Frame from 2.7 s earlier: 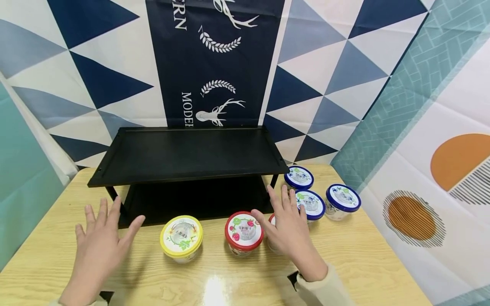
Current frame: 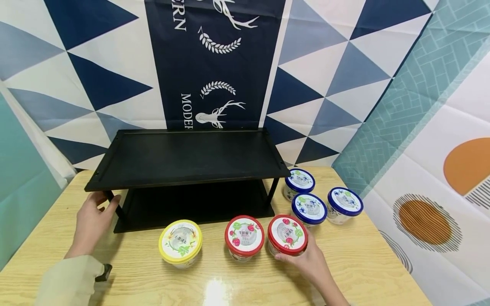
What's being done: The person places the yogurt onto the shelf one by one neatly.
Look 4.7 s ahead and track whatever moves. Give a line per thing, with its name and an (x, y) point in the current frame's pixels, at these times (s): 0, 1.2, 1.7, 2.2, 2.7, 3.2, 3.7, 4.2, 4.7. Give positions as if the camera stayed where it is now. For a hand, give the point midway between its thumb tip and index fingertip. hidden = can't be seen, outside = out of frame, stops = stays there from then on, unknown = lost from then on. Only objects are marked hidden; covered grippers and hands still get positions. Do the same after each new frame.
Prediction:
red-lidded yogurt cup: (287, 237) (286, 237) (287, 236) (287, 235) (290, 234) (290, 227) (289, 220) (287, 212) (280, 205)
right hand: (298, 240) (297, 240) (298, 239) (299, 239) (302, 237) (302, 230) (300, 221) (298, 214) (291, 207)

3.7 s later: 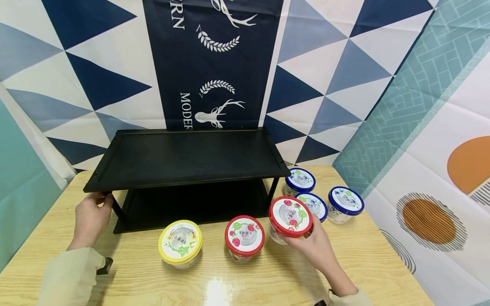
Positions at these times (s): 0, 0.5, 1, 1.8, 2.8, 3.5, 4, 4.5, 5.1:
red-lidded yogurt cup: (289, 220) (287, 213) (280, 205) (267, 194) (244, 177) (230, 166) (216, 158) (200, 150) (176, 145)
right hand: (301, 221) (298, 213) (292, 207) (279, 196) (257, 176) (243, 165) (230, 157) (214, 148) (191, 143)

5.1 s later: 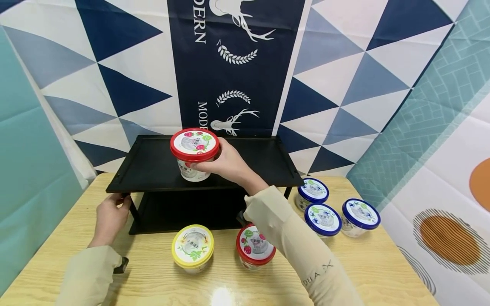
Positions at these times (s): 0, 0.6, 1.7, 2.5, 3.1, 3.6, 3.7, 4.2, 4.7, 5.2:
red-lidded yogurt cup: (194, 153) (180, 154) stops
right hand: (208, 151) (194, 151) (191, 158) (194, 158) (211, 161) (230, 165) (234, 166) (256, 179) (270, 204) (278, 226)

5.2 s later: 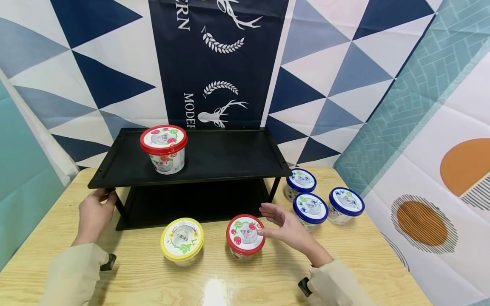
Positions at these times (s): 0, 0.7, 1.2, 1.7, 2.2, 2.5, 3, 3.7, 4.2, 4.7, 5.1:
red-lidded yogurt cup: (246, 236) (246, 236) (246, 236) (246, 237) (246, 237) (246, 237) (247, 236) (247, 236) (249, 233) (255, 221) (256, 214)
right hand: (267, 216) (265, 235) (261, 239) (258, 239) (257, 239) unknown

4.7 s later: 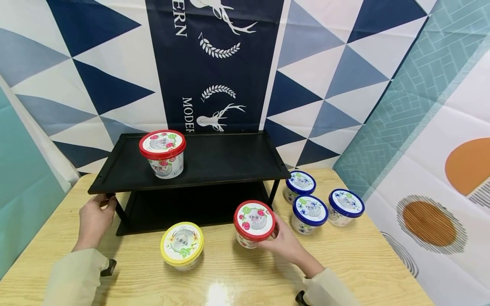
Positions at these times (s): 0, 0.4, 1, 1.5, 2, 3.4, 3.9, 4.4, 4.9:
red-lidded yogurt cup: (253, 224) (255, 217) (255, 206) (255, 198) (253, 188) (244, 169) (236, 163) (230, 155) (223, 152)
right hand: (267, 225) (269, 217) (267, 206) (267, 199) (266, 189) (257, 168) (250, 164) (244, 155) (237, 153)

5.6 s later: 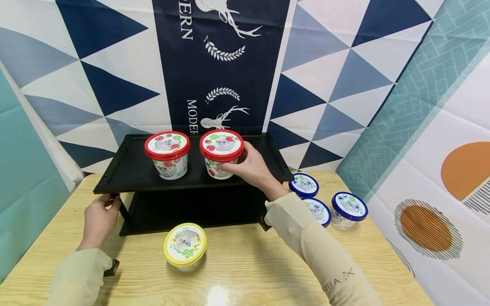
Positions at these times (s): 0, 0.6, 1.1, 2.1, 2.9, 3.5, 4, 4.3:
right hand: (235, 153) (233, 151) (232, 151) (230, 152) (228, 152) (235, 153) (246, 160) (248, 169)

